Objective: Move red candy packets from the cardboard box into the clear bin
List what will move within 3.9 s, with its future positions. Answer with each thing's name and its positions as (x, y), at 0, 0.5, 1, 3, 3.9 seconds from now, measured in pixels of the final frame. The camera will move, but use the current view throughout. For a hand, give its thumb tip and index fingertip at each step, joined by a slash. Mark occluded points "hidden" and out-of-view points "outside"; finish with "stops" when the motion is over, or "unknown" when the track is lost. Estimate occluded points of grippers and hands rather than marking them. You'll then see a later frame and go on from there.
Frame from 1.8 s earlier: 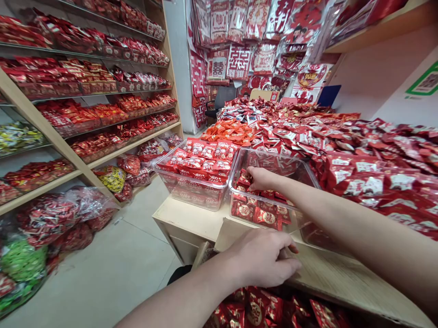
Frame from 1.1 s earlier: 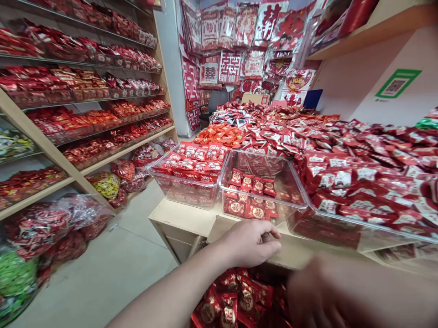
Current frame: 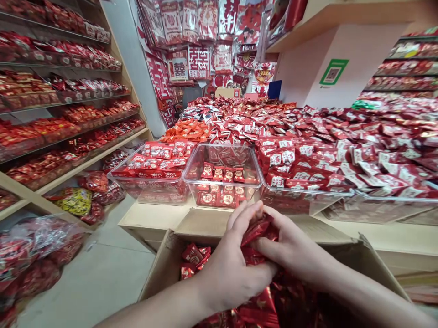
red candy packet with gold emblem: (256, 231) (246, 227) (264, 220) (238, 178) hidden
red candy packet with gold emblem: hidden (260, 240) (263, 248) (250, 246) (240, 212)
red candy packet with gold emblem: (260, 296) (240, 284) (226, 286) (232, 286) (214, 255)
left hand: (279, 274)/(258, 207) (265, 253)/(256, 210) (258, 234)/(268, 230) (253, 243)/(258, 249) (237, 205)/(243, 209)
right hand: (254, 243)/(247, 225) (258, 223)/(244, 224) (274, 211)/(277, 229) (231, 178)/(230, 171) (242, 207)/(249, 220)

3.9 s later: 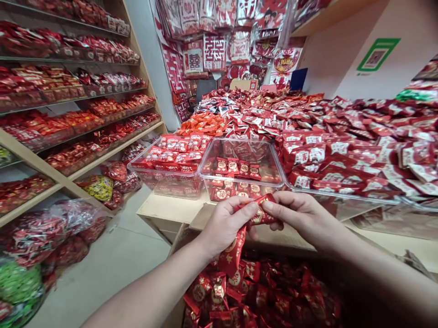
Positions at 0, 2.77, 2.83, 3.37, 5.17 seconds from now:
red candy packet with gold emblem: (262, 210) hidden (301, 212) (282, 212) (238, 155)
left hand: (259, 203)/(264, 208) outside/(335, 306) (338, 320)/(332, 290) (282, 233)/(293, 259) (277, 261)/(291, 260)

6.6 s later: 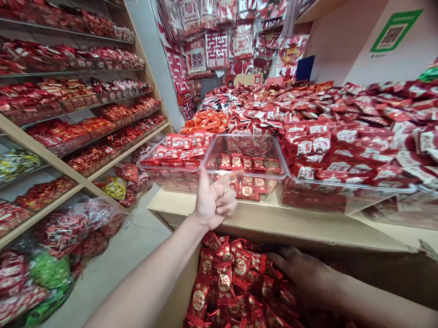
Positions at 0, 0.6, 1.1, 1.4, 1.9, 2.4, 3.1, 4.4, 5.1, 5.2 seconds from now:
red candy packet with gold emblem: hidden hidden hidden hidden hidden hidden (258, 221) (261, 221) (260, 209) (260, 209)
left hand: (203, 168)/(245, 172) (199, 169)/(234, 162) (200, 168)/(235, 162) (200, 168)/(236, 162) (200, 167)/(236, 162) (190, 167)/(232, 163) (188, 168)/(231, 164) (187, 167)/(229, 162) (259, 212)/(260, 194) (261, 213)/(261, 194)

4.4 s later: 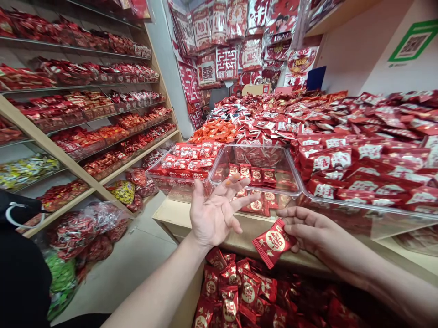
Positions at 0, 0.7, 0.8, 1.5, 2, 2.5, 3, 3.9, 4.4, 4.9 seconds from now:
red candy packet with gold emblem: (274, 241) (273, 228) (274, 229) (251, 160) (242, 173) (243, 175) (243, 173) (239, 173) (251, 176) (251, 176)
left hand: (196, 180)/(240, 175) (273, 232)/(272, 211) (275, 234)/(274, 211) (284, 257)/(281, 248) (282, 255)/(281, 247) (281, 253)/(282, 247) (279, 252)/(282, 246) (279, 250)/(280, 245) stops
right hand: (283, 224)/(278, 215) (285, 224)/(282, 212) (281, 231)/(280, 226) (247, 165)/(252, 156) (245, 186)/(241, 179) (244, 187)/(244, 185) (244, 186)/(246, 185) (235, 174)/(232, 168) unknown

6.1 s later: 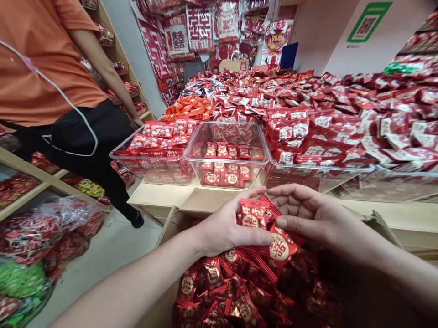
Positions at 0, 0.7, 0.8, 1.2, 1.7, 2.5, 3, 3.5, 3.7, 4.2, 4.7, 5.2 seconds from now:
red candy packet with gold emblem: (279, 247) (278, 217) (277, 215) (242, 128) (237, 140) (232, 150) (231, 152) (230, 153) hidden hidden hidden hidden
red candy packet with gold emblem: (252, 217) (244, 213) (243, 212) (234, 196) (234, 201) (233, 202) (232, 202) (229, 197) (225, 192) (253, 186) (261, 146) (242, 171)
red candy packet with gold emblem: (269, 210) (259, 201) (257, 198) (245, 184) (244, 190) (245, 192) (245, 192) (243, 188) (239, 184) (233, 198) (246, 206) (237, 206)
left hand: (275, 242)/(273, 194) (272, 227)/(255, 188) (272, 225)/(255, 187) (254, 206)/(243, 175) (253, 216)/(247, 178) (252, 218)/(248, 180) (252, 219)/(248, 180) (250, 210)/(242, 177) (246, 202)/(235, 175) (252, 211)/(247, 183) (256, 210)/(251, 192) (238, 187)/(246, 187)
right hand: (278, 220)/(266, 195) (278, 216)/(277, 200) (278, 215)/(278, 201) (244, 127)/(242, 115) unknown

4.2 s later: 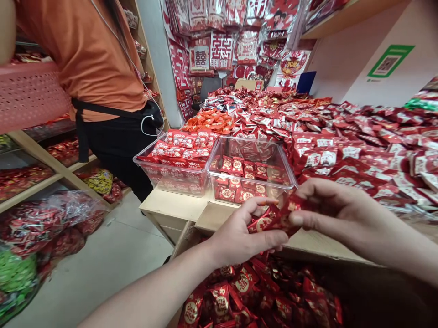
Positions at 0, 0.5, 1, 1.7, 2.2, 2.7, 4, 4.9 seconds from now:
red candy packet with gold emblem: (289, 212) (303, 172) (276, 194) (273, 208) (268, 152) hidden hidden hidden
red candy packet with gold emblem: (264, 221) (277, 232) (267, 231) (274, 241) (287, 263) (280, 261) (291, 223) (289, 216)
left hand: (289, 241)/(279, 207) (291, 239)/(281, 217) (271, 211)/(276, 210) (279, 223)/(288, 223) (298, 261)/(301, 248) (297, 267)/(301, 255) (265, 198)/(275, 185) (206, 174)/(214, 206)
right hand: (287, 220)/(291, 216) (308, 167)/(309, 155) (285, 182)/(278, 173) (298, 228)/(285, 220) (275, 159)/(261, 152) (256, 183)/(255, 186) (290, 220)/(272, 206) (289, 213)/(275, 212)

